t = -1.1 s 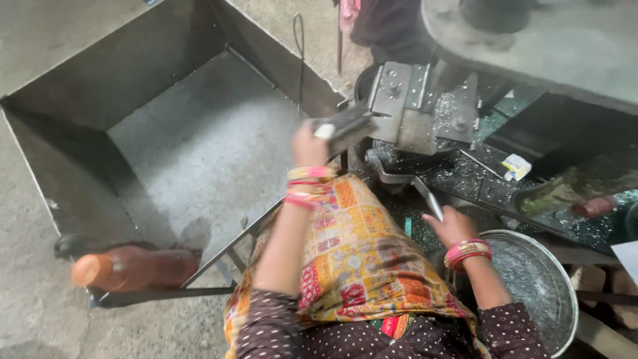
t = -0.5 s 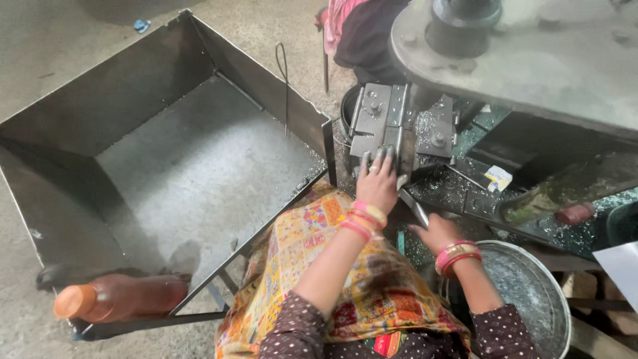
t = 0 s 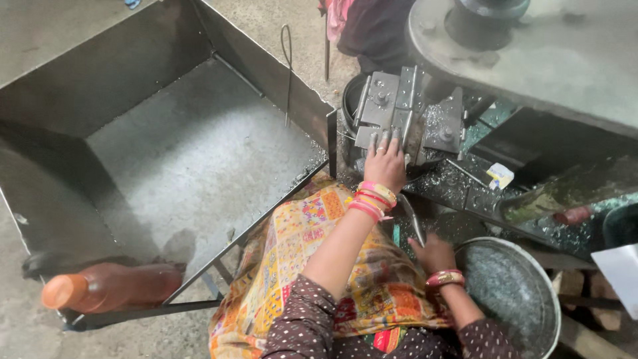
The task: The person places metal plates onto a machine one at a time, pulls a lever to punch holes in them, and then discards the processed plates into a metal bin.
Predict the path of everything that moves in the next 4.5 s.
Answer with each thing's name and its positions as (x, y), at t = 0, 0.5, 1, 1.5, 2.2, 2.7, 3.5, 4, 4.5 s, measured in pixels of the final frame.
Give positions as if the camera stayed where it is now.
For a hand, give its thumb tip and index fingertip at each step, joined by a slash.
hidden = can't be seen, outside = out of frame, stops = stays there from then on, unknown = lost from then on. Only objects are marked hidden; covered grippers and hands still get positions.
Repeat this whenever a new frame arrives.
hinged metal plate: (402, 130) (402, 116) (406, 108) (406, 100) (410, 158) (400, 126) (410, 133) (406, 120) (409, 109)
metal lever handle: (413, 219) (414, 219) (415, 213) (417, 210) (427, 212) (421, 202) (416, 218) stops
left hand: (400, 165)/(399, 155) (405, 144)/(398, 130) (407, 139)/(404, 132) (402, 130)/(401, 124) (402, 177)/(403, 167) (416, 151)/(411, 127) (404, 161)/(403, 147) (404, 145)/(401, 133) (413, 137)/(407, 124)
right hand: (410, 241)/(426, 245) (411, 237)/(427, 241) (409, 232)/(427, 234) (412, 231)/(432, 235) (437, 203)/(454, 197) (434, 201)/(451, 194) (410, 235)/(428, 232) stops

